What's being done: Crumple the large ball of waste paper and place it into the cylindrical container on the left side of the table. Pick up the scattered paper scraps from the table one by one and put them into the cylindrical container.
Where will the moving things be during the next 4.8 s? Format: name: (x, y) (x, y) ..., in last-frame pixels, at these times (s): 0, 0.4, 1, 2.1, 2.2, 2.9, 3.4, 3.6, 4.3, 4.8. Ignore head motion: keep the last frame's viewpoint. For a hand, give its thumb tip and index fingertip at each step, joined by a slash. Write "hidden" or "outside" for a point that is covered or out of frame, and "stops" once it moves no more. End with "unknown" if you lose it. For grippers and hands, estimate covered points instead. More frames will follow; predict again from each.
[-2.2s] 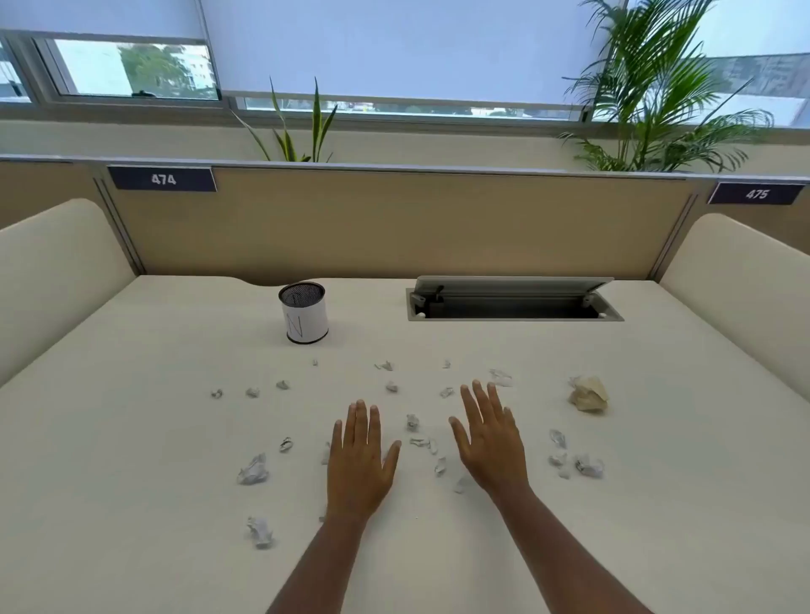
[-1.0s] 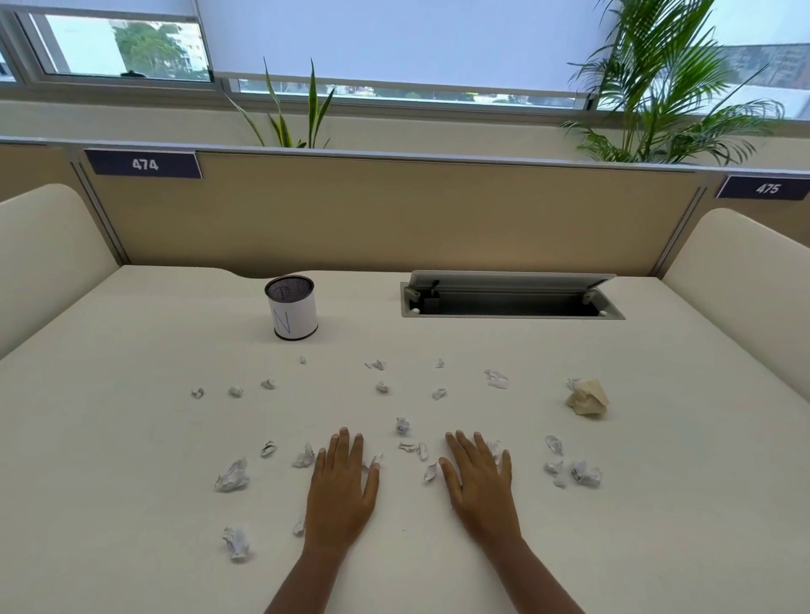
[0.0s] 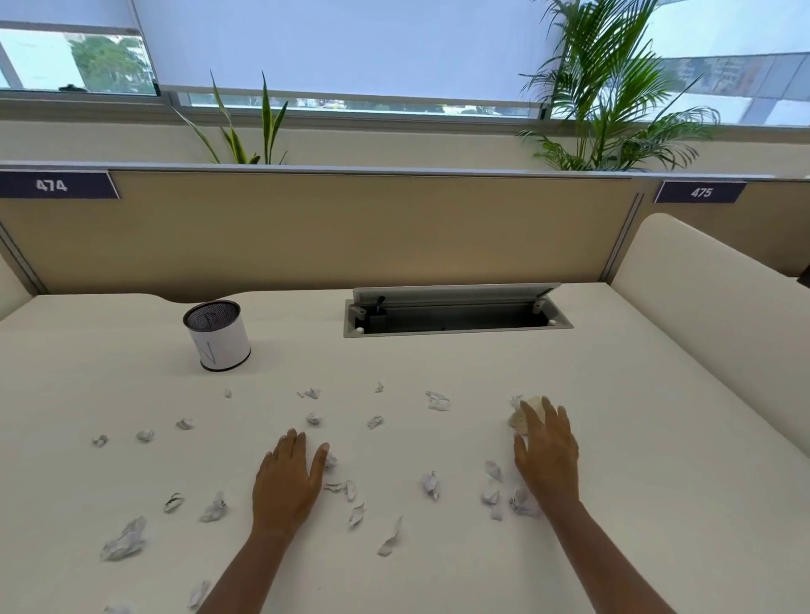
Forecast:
large tan paper ball: (526, 413) (516, 416) (367, 419) (210, 297) (216, 298) hidden hidden hidden hidden hidden
small twisted paper scrap: (309, 394) (309, 394) (309, 394) (309, 394) (309, 394) (278, 388) (255, 383) (219, 327) hidden hidden
left hand: (323, 436)/(302, 461) (320, 442)/(299, 434) (343, 408)/(351, 394) (206, 301)/(205, 281) (209, 308)/(210, 286) (154, 397)/(157, 390) (127, 407)/(143, 395) (133, 403)/(149, 395) (74, 416)/(95, 401) (91, 434)/(118, 413)
right hand: (520, 457)/(523, 418) (526, 428)/(514, 405) (359, 431)/(356, 407) (259, 472)/(257, 484) (258, 473)/(252, 480) (300, 392)/(294, 374) (262, 379)/(254, 379) (228, 328)/(222, 332) (224, 372)/(220, 362) (229, 384)/(218, 383)

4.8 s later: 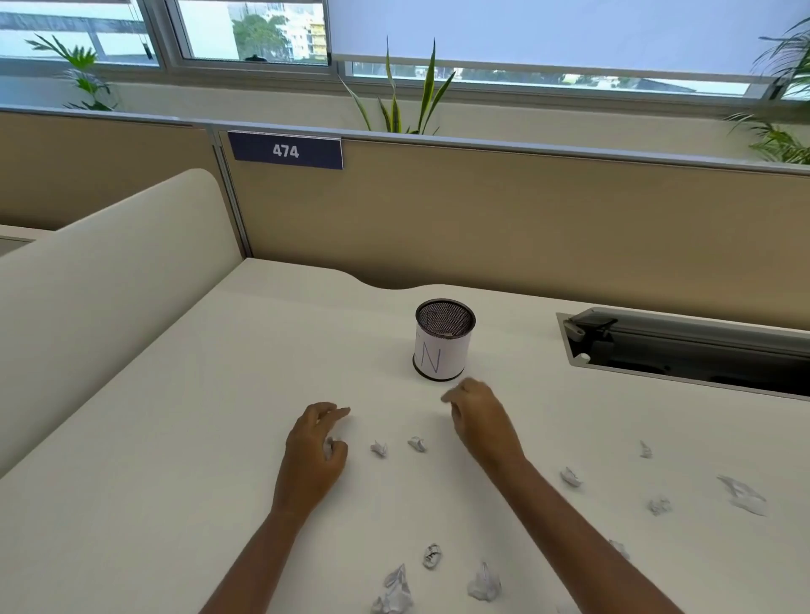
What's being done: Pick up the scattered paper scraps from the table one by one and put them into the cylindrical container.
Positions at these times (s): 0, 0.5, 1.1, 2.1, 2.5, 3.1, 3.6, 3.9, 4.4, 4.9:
small crumpled paper scrap: (329, 447) (341, 436) (434, 301) hidden hidden hidden hidden hidden hidden hidden
small crumpled paper scrap: (416, 444) (416, 444) (416, 444) (415, 436) (420, 415) hidden hidden hidden hidden hidden
crumpled white paper scrap: (485, 584) (485, 584) (485, 584) (485, 584) (485, 584) (485, 584) (485, 584) (485, 529) (486, 453) (452, 300)
left hand: (336, 439)/(347, 412) (340, 435)/(348, 433) (433, 302)/(436, 287) (397, 434)/(396, 431) (419, 411)/(411, 397) (400, 465)/(402, 451) (379, 482)/(387, 467) (368, 506)/(375, 486) (380, 504)/(380, 482) (389, 485)/(386, 464)
right hand: (464, 407)/(449, 401) (463, 342)/(451, 323) (480, 429)/(469, 425) (427, 435)/(410, 430) (421, 412)/(415, 406) (462, 313)/(450, 292) (470, 482)/(463, 473) (463, 576)/(457, 521) (489, 456)/(474, 446) (461, 301)/(450, 296)

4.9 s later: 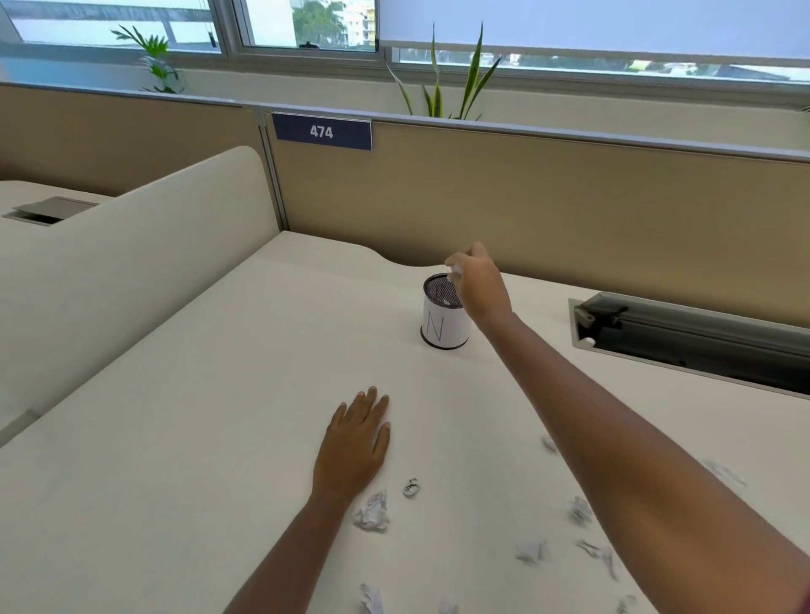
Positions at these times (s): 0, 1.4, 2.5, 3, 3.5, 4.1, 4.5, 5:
ring-shaped paper scrap: (411, 487) (469, 318) hidden hidden hidden hidden hidden hidden
larger crumpled white paper scrap: (372, 513) (372, 513) (372, 513) (372, 513) (394, 491) (422, 464) (417, 412) (438, 290)
left hand: (383, 430)/(385, 415) (380, 428)/(381, 416) (370, 441)/(384, 425) (351, 460)/(371, 429) (413, 524)/(394, 474) (417, 453)/(437, 459) (415, 395)/(426, 401) (424, 268)/(434, 280)
right hand: (463, 273)/(454, 268) (467, 316)/(468, 321) (451, 472)/(453, 455) (376, 522)/(367, 497) (435, 477)/(425, 475) (432, 460)/(426, 446) (454, 432)/(446, 425) (458, 459)/(448, 454)

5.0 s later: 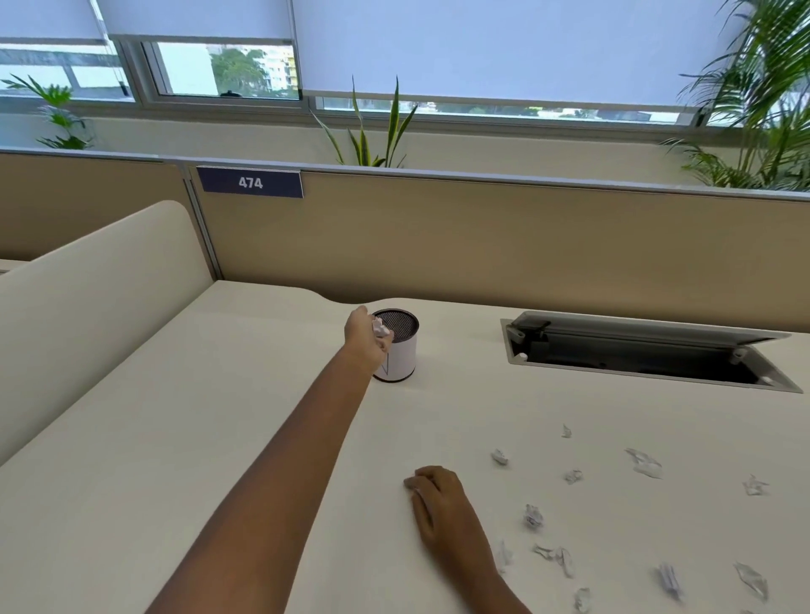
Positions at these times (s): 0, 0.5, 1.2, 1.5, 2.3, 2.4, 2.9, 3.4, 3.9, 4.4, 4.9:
elongated crumpled paper scrap: outside outside outside outside (383, 546) (402, 533) (410, 517) (433, 432) (393, 295) hidden hidden
small folded paper scrap: outside outside outside outside (435, 544) (437, 531) (419, 528) hidden hidden hidden hidden
small crumpled paper scrap: (499, 457) (499, 457) (499, 457) (499, 457) (499, 457) (499, 457) (499, 457) (499, 457) (499, 457) (499, 457) (511, 469)
left hand: (364, 308)/(374, 320) (386, 328)/(395, 318) (374, 508)/(380, 484) (408, 542)/(396, 515) (393, 560)/(407, 549) (401, 545)/(412, 514) (374, 543)/(387, 507) (386, 517)/(386, 499) (389, 466)/(386, 455) (391, 461)/(387, 451) (416, 474)/(401, 466)
right hand: (416, 490)/(407, 487) (418, 491)/(408, 486) (438, 508)/(425, 500) outside/(393, 590) (452, 533)/(439, 531) (457, 524)/(437, 508) (418, 550)/(408, 536) (450, 444)/(428, 433) (403, 315)/(392, 300) (452, 357)/(430, 346) (506, 466)/(493, 461)

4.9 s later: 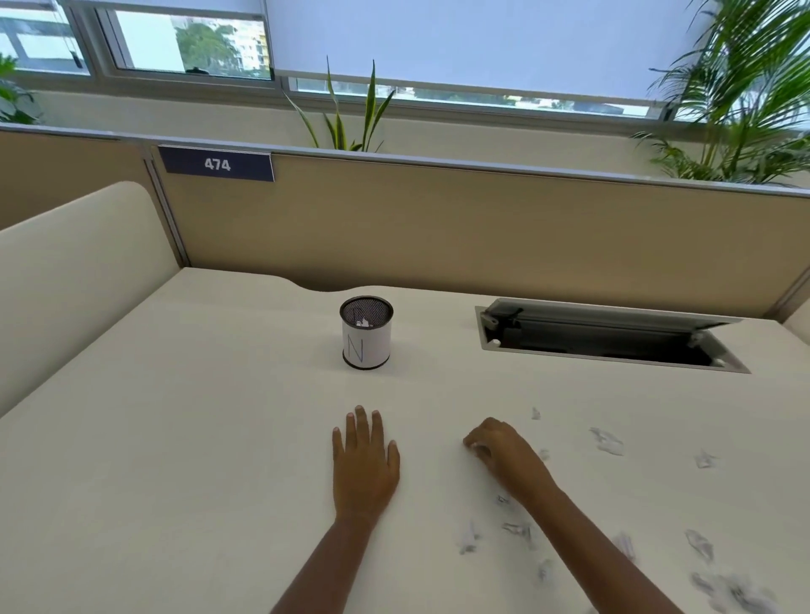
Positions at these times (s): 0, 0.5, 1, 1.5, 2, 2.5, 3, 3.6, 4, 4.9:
small crumpled paper scrap: (482, 451) (464, 417) (446, 384) hidden hidden hidden hidden hidden hidden hidden
crumpled white paper scrap: (506, 493) (510, 490) (447, 388) hidden hidden hidden hidden hidden hidden hidden
tiny white paper scrap: (535, 413) (535, 413) (535, 413) hidden hidden hidden (522, 460) (426, 399) (371, 309) hidden
small crumpled paper scrap: (544, 454) (544, 454) (544, 454) hidden hidden hidden (525, 464) (424, 403) (371, 313) hidden
creased white paper scrap: (470, 539) (470, 539) (470, 539) (470, 539) (470, 539) (470, 539) (470, 539) (470, 539) (470, 539) (480, 524)
left hand: (390, 459)/(376, 452) (411, 472)/(399, 464) (415, 463)/(404, 450) (420, 457)/(410, 446) (420, 459)/(409, 448) (437, 460)/(424, 462) (454, 447)/(458, 448) (423, 390)/(437, 382) (364, 281)/(375, 274) (497, 518)/(484, 493)
right hand: (478, 448)/(466, 444) (485, 499)/(487, 472) (440, 388)/(437, 374) (377, 300)/(358, 283) (481, 367)/(469, 358) (521, 436)/(521, 416) (529, 457)/(517, 457) (487, 440)/(496, 426) (526, 472)/(511, 429) (513, 492)/(513, 468)

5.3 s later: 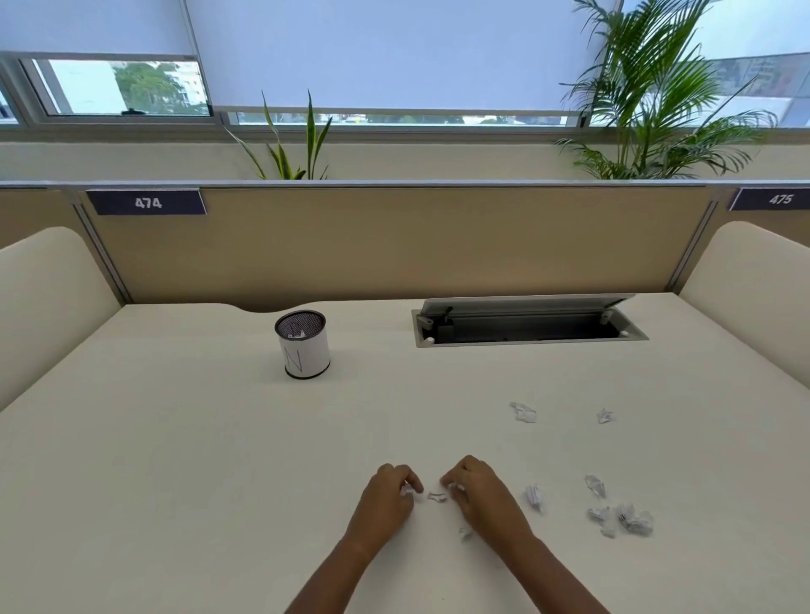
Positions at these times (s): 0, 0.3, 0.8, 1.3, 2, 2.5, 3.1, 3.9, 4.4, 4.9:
creased white paper scrap: (409, 490) (437, 493) (414, 465) (325, 330) hidden hidden hidden hidden hidden hidden
thin twisted paper scrap: (437, 496) (442, 497) (414, 466) (326, 331) hidden hidden hidden hidden hidden hidden
flat wrinkled paper scrap: (523, 411) (523, 411) (523, 411) (523, 411) (523, 411) (493, 414) (456, 417) (327, 334) (310, 322) hidden
left hand: (404, 485)/(423, 487) (450, 496)/(447, 475) (421, 458)/(418, 470) (324, 326)/(322, 333) (334, 345)/(331, 325) (408, 441)/(402, 438) (412, 408)/(420, 403) (320, 326)/(329, 324) (305, 302)/(304, 300) (423, 444)/(441, 435)
right hand: (453, 487)/(443, 481) (458, 475)/(445, 472) (449, 466)/(439, 464) (437, 440)/(431, 446) (444, 436)/(433, 436) (523, 414)/(514, 399) (462, 420)/(449, 410) (429, 424)/(435, 419) (440, 420)/(435, 423) (451, 445)/(441, 445)

